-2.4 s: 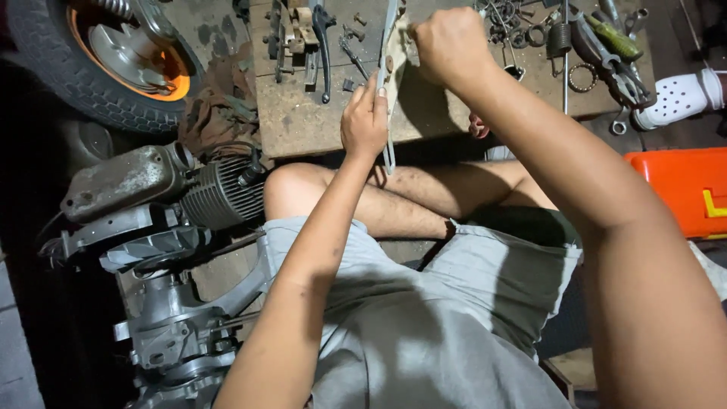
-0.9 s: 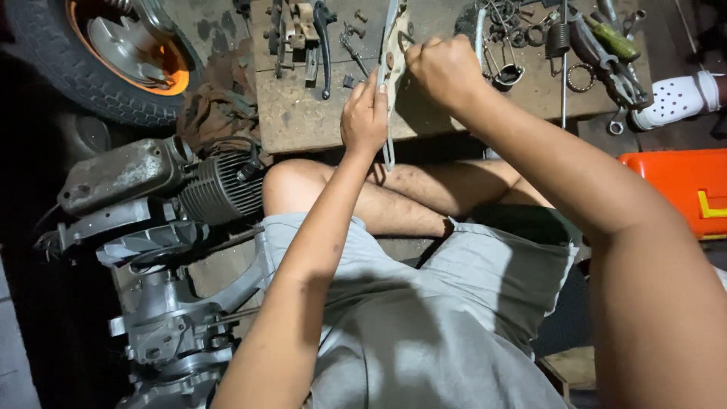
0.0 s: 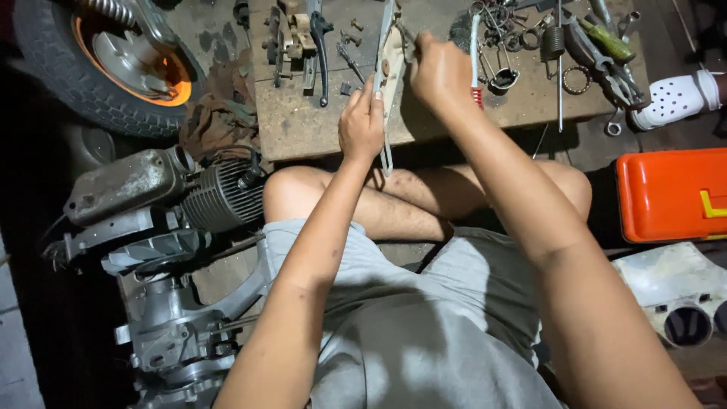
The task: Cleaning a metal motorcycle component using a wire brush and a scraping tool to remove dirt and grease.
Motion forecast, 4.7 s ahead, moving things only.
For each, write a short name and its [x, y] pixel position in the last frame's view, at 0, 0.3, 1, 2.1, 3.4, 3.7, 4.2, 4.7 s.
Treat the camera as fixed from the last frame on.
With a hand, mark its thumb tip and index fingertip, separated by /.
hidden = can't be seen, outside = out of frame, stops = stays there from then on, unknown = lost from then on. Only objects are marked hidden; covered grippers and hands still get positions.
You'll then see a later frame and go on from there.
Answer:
thin metal scraping tool: [410, 38] [402, 57] [404, 58] [408, 46] [406, 40] [404, 38] [404, 44] [403, 45]
right hand: [420, 56]/[421, 52] [412, 83]/[412, 60] [415, 84]/[416, 66] [415, 61]/[422, 48] [410, 50]/[415, 43] [413, 56]/[409, 33] [405, 60]/[411, 52] [405, 53]/[411, 44]

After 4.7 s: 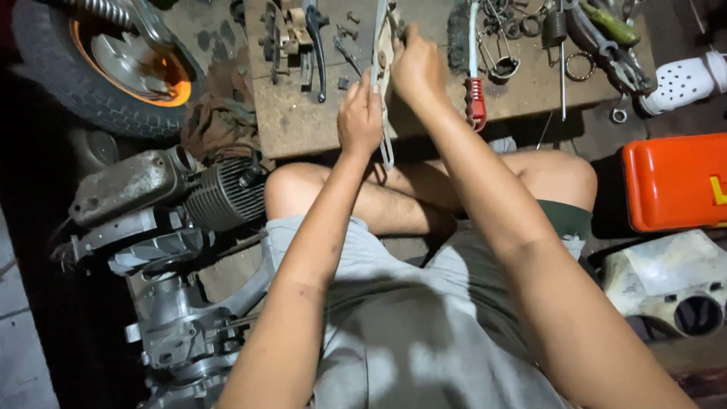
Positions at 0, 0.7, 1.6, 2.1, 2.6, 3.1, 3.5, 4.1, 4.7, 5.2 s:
thin metal scraping tool: [402, 34] [400, 36] [397, 41] [399, 52] [407, 49] [398, 54] [395, 52] [399, 46] [396, 49] [396, 63]
left hand: [374, 93]/[370, 69] [375, 93]/[371, 69] [359, 80]/[358, 71] [356, 80]/[356, 71] [384, 95]/[357, 68] [383, 93]/[358, 74] [381, 88]/[358, 69] [388, 89]/[358, 64] [386, 89]/[356, 65] [382, 84]/[357, 60]
right hand: [404, 43]/[410, 33] [403, 48]/[406, 39] [406, 54]/[407, 34] [417, 68]/[410, 44] [413, 62]/[414, 47] [417, 71]/[412, 53] [404, 71]/[406, 56] [414, 71]/[410, 48] [405, 75]/[408, 55] [400, 87]/[405, 80]

